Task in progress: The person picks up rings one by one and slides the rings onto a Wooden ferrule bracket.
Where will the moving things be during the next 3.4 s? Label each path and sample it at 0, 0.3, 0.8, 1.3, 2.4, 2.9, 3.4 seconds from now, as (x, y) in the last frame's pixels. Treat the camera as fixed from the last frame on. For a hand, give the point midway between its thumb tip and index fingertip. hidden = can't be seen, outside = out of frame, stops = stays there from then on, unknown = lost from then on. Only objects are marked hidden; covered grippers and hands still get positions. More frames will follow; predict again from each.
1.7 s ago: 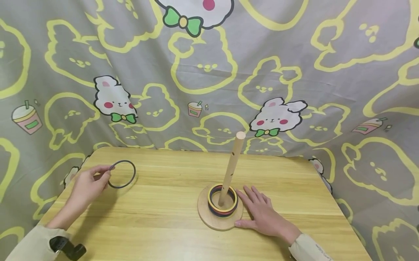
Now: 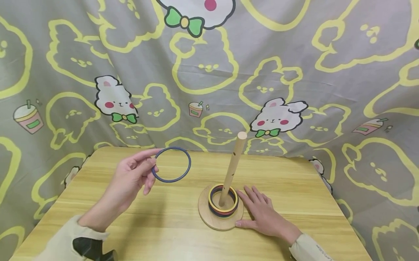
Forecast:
blue plastic ring: (172, 165) (183, 152) (224, 129) (243, 139) (229, 179) (222, 192) (224, 197)
left hand: (158, 155) (168, 143) (206, 118) (228, 126) (219, 171) (213, 183) (215, 190)

